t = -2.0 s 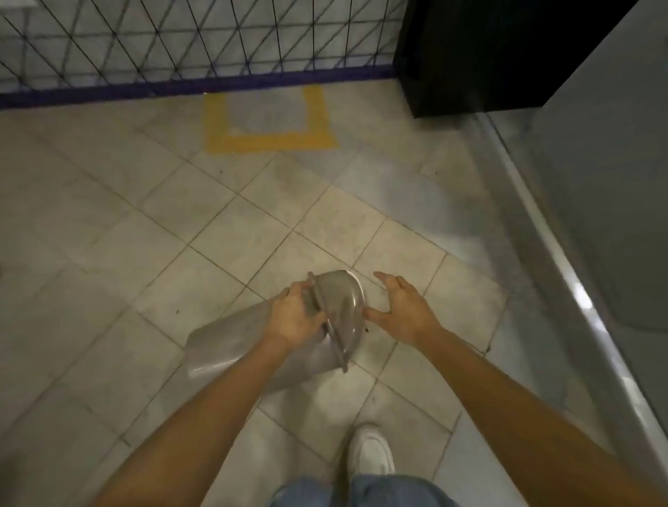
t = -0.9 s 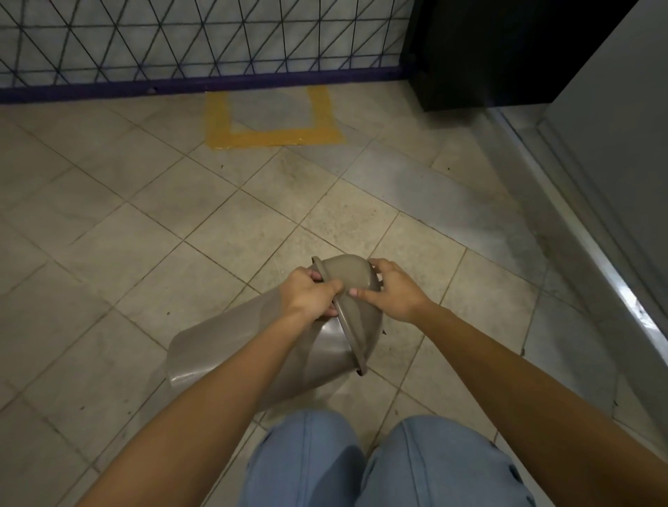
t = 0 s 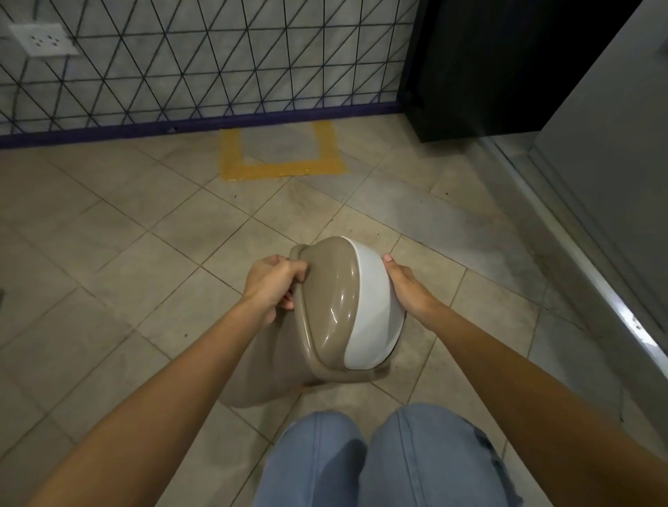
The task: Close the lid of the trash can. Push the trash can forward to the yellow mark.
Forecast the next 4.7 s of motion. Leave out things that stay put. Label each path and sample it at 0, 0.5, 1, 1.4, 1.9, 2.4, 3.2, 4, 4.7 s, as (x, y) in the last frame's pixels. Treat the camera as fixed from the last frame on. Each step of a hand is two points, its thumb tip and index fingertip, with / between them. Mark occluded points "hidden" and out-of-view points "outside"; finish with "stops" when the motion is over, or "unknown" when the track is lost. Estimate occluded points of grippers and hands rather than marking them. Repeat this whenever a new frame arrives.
beige trash can with white swing lid: (316, 319) (314, 315) (331, 296) (346, 297) (335, 293) (334, 296) (332, 277) (328, 226) (326, 190)
left hand: (302, 278)/(297, 274) (276, 277)/(273, 273) (266, 269)/(262, 271) (276, 270)/(285, 269) (268, 272)/(268, 265) (264, 274)/(261, 256) (315, 337)/(265, 249) (315, 276)/(271, 207) (314, 240)/(268, 180)
right hand: (384, 250)/(385, 263) (383, 270)/(370, 292) (389, 256)/(380, 267) (400, 259)/(394, 258) (385, 266)/(389, 252) (358, 326)/(391, 248) (353, 332)/(395, 232) (345, 272)/(380, 191) (344, 235)/(373, 164)

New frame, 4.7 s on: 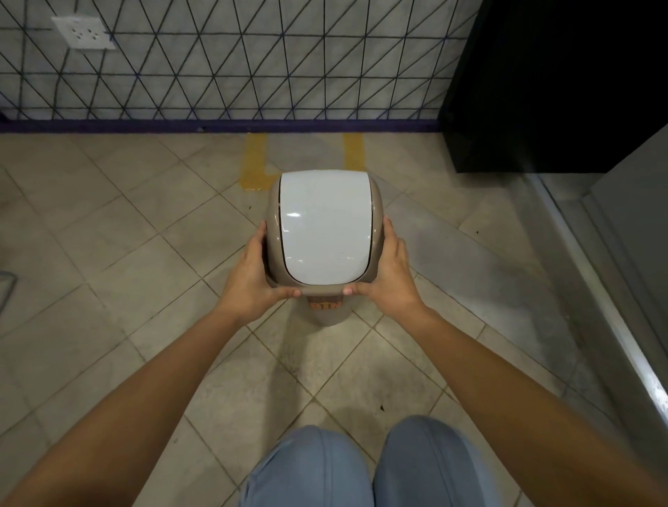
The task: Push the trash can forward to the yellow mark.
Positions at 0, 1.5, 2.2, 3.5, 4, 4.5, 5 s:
beige trash can with white swing lid: (325, 243) (307, 172) (303, 146) (301, 128) (292, 120) (290, 110) (289, 98)
left hand: (304, 294)/(266, 219) (292, 208)/(265, 160) (293, 180)/(264, 143) (291, 164)/(263, 128) (280, 156)/(257, 115) (278, 145)/(258, 105) (275, 135)/(257, 98)
right hand: (339, 292)/(386, 215) (320, 212)/(353, 171) (318, 181)/(349, 141) (314, 166)/(346, 110) (306, 153)/(336, 99) (302, 141)/(329, 91) (303, 126)/(327, 77)

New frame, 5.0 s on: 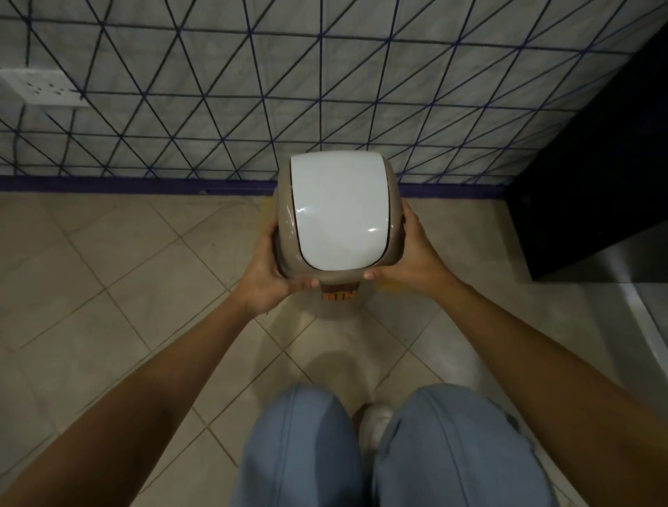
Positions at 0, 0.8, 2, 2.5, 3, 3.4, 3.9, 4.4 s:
beige trash can with white swing lid: (338, 228) (339, 212) (342, 172) (342, 164) stops
left hand: (317, 284)/(289, 220) (314, 256)/(287, 187) (317, 211)/(297, 149) (318, 199)/(299, 139) (320, 198)/(302, 134) (319, 198)/(299, 134) (317, 197)/(297, 142) (317, 196)/(300, 140)
right hand: (360, 278)/(393, 195) (354, 262)/(398, 182) (357, 212)/(393, 142) (362, 200)/(392, 135) (361, 197)/(393, 130) (363, 195)/(392, 128) (364, 194)/(392, 137) (366, 191)/(389, 135)

